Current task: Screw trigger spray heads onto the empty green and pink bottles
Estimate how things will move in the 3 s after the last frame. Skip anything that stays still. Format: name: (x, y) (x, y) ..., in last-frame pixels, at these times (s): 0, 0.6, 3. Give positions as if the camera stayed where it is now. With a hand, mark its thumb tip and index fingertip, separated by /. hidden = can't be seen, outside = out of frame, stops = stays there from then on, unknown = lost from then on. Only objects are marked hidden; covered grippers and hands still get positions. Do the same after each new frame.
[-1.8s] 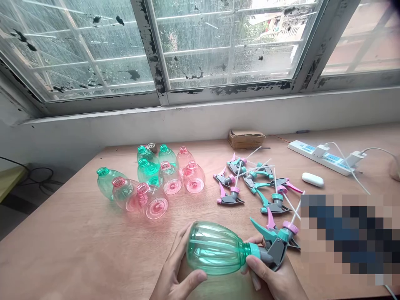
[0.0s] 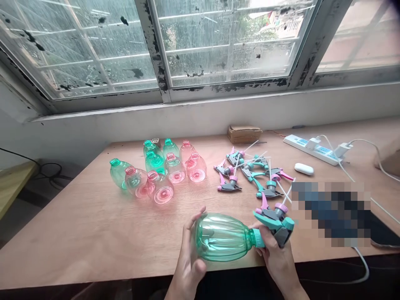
green plastic bottle: (223, 238) (254, 286) (282, 139)
teal and grey trigger spray head: (275, 228) (296, 235) (289, 117)
left hand: (199, 257)/(201, 213) (254, 280)/(237, 255) (150, 197)/(123, 176)
right hand: (259, 224)/(254, 233) (269, 223)/(266, 234) (273, 226)/(271, 205)

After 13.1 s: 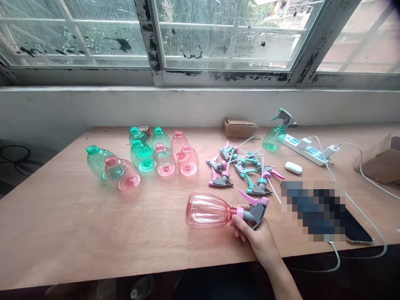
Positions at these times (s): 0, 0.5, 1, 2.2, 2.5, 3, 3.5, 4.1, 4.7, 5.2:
pink plastic bottle: (209, 211) (207, 211) (211, 211) (208, 223) (207, 221) (204, 220) (208, 219) (209, 214) (207, 218) (207, 219)
pink and grey trigger spray head: (253, 212) (251, 213) (256, 213) (258, 222) (255, 220) (253, 226) (256, 221) stops
right hand: (233, 215)/(233, 214) (233, 215)/(233, 213) (234, 217)/(236, 211) (234, 221)/(236, 216) (233, 222)/(233, 216) (231, 228)/(230, 224) (233, 224)/(233, 222) (233, 222)/(233, 219) stops

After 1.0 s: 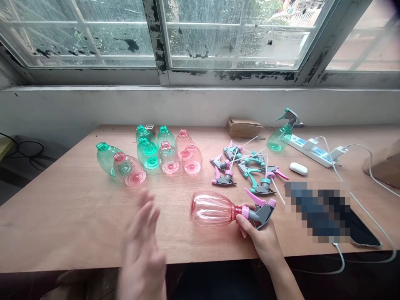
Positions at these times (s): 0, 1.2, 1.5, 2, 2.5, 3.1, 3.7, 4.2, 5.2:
pink plastic bottle: (213, 208) (210, 219) (209, 217) (207, 216) (211, 215) (211, 211) (210, 215) stops
pink and grey trigger spray head: (259, 211) (260, 219) (258, 218) (255, 223) (258, 218) stops
right hand: (236, 214)/(238, 209) (237, 218)/(238, 213) (236, 219)/(236, 213) (233, 224)/(232, 221) (235, 221)/(236, 219) (235, 219)/(236, 217) (234, 218)/(235, 216) stops

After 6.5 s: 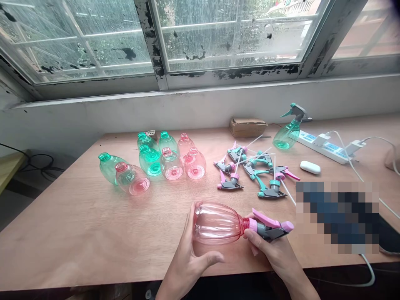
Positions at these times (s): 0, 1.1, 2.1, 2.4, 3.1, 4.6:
left hand: (220, 248)/(195, 203) (218, 244)/(195, 202) (217, 242)/(195, 202) (219, 245)/(194, 202) (218, 242)/(195, 201) (215, 239)/(197, 202)
right hand: (244, 226)/(244, 221) (245, 225)/(246, 219) (246, 225)/(245, 217) (244, 227)/(243, 220) (244, 232)/(244, 229) (247, 229)/(248, 221)

